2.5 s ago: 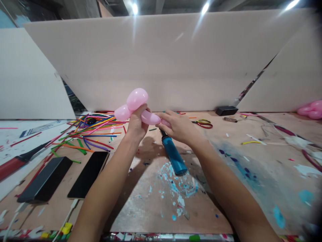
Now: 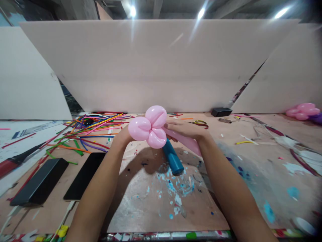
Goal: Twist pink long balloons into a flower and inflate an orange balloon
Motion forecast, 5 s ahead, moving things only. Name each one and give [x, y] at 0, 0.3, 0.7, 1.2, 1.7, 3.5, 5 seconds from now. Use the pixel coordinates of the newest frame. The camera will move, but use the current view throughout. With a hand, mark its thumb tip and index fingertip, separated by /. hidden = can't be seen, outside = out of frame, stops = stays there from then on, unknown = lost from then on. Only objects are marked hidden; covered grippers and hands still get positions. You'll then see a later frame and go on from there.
pink twisted balloon flower: [152, 128] [149, 99] [149, 97] [142, 102] [145, 107] [162, 139] [152, 129]
right hand: [164, 125]/[163, 131] [164, 114]/[159, 129] [158, 120]/[156, 126] [154, 125]/[155, 118] [156, 112]/[153, 123] [167, 131]/[166, 130] [157, 130]/[157, 125]

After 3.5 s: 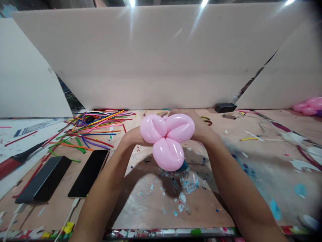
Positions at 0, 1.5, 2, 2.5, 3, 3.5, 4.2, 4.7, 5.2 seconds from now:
pink twisted balloon flower: [167, 137] [155, 127] [159, 127] [160, 124] [161, 123] [158, 117] [157, 117] [166, 107] [164, 110]
left hand: [162, 142]/[164, 123] [151, 124]/[153, 123] [163, 132]/[166, 118] unknown
right hand: [171, 128]/[170, 127] [161, 128]/[160, 122] [159, 132]/[160, 122] [163, 128]/[161, 119] [166, 126]/[164, 122] [162, 118]/[162, 121] [158, 132]/[159, 125] [163, 115]/[168, 122] [159, 119]/[165, 124]

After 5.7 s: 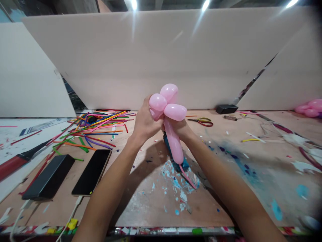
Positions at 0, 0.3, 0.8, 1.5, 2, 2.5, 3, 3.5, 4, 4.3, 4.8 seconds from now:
pink twisted balloon flower: [168, 109] [166, 108] [168, 110] [170, 111] [168, 110] [160, 109] [148, 101] [153, 103] [158, 104] [159, 112] [160, 122]
left hand: [165, 116]/[156, 96] [166, 117]/[155, 96] [159, 118]/[156, 96] [160, 117]/[158, 95] [159, 117]/[157, 94] [160, 116]/[154, 101] [147, 107]/[148, 105] [140, 111]/[154, 104] [150, 108]/[150, 105] [159, 121]/[154, 111] [162, 123]/[162, 116]
right hand: [163, 114]/[163, 122] [164, 118]/[166, 123] [164, 119]/[170, 122] [161, 112]/[161, 119] [177, 105]/[158, 116] [160, 117]/[161, 112] [163, 114]/[165, 112] [174, 106]/[177, 108] [179, 106]/[183, 107] [179, 105]/[182, 106] [167, 118]/[167, 116]

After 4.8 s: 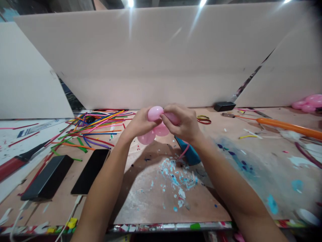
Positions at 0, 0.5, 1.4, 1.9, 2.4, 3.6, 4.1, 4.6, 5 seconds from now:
pink twisted balloon flower: [157, 121] [149, 119] [154, 113] [151, 113] [150, 115] [151, 110] [160, 107] [158, 104] [161, 107]
left hand: [160, 121]/[159, 114] [156, 109]/[143, 106] [160, 113]/[147, 98] [157, 109]/[143, 95] [157, 117]/[145, 101] [157, 110]/[140, 99] [173, 112]/[148, 97] [167, 109]/[155, 102] [169, 116]/[158, 102]
right hand: [164, 116]/[163, 115] [156, 121]/[154, 119] [154, 118]/[154, 122] [159, 118]/[160, 128] [154, 121]/[157, 128] [159, 113]/[162, 120] [168, 111]/[167, 114] [166, 113]/[162, 114] [168, 114]/[170, 110]

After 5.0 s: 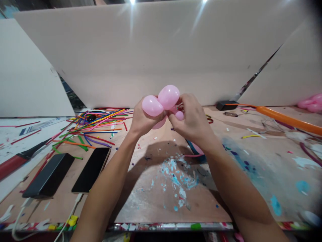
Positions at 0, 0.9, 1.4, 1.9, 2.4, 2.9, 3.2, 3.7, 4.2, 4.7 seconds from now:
pink twisted balloon flower: [162, 106] [163, 105] [157, 103] [160, 106] [159, 115] [159, 119] [153, 119] [159, 105] [158, 102] [164, 98]
left hand: [170, 114]/[159, 100] [168, 116]/[157, 99] [162, 111]/[150, 100] [161, 110]/[157, 102] [158, 121]/[155, 114] [156, 126]/[158, 111] [146, 123]/[155, 104] [146, 97]/[156, 99] [155, 105]/[153, 96] [160, 110]/[154, 89]
right hand: [169, 113]/[172, 108] [166, 113]/[167, 107] [161, 116]/[165, 112] [163, 116]/[166, 106] [165, 125]/[169, 126] [165, 125]/[164, 122] [161, 122]/[158, 115] [166, 109]/[169, 107] [159, 116]/[162, 109] [174, 121]/[172, 92]

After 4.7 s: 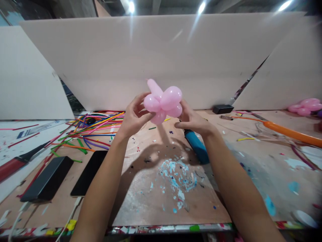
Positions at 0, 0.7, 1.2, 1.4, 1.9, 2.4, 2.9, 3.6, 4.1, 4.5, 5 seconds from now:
pink twisted balloon flower: [163, 103] [161, 106] [161, 110] [161, 111] [159, 112] [164, 115] [165, 108] [162, 117] [166, 116] stops
left hand: [159, 115]/[153, 95] [161, 108]/[150, 96] [154, 107]/[154, 98] [154, 107]/[155, 101] [153, 103]/[157, 104] [165, 115]/[163, 104] [168, 112]/[160, 105] [162, 114]/[158, 111] [170, 119]/[162, 107] [170, 116]/[162, 105] [169, 119]/[160, 104]
right hand: [172, 124]/[170, 97] [166, 114]/[168, 104] [166, 120]/[165, 104] [165, 121]/[167, 102] [167, 123]/[168, 105] [164, 117]/[163, 105] [168, 109]/[173, 99] [165, 116]/[171, 113] [166, 109]/[174, 111] [171, 104]/[172, 111] [167, 118]/[169, 103]

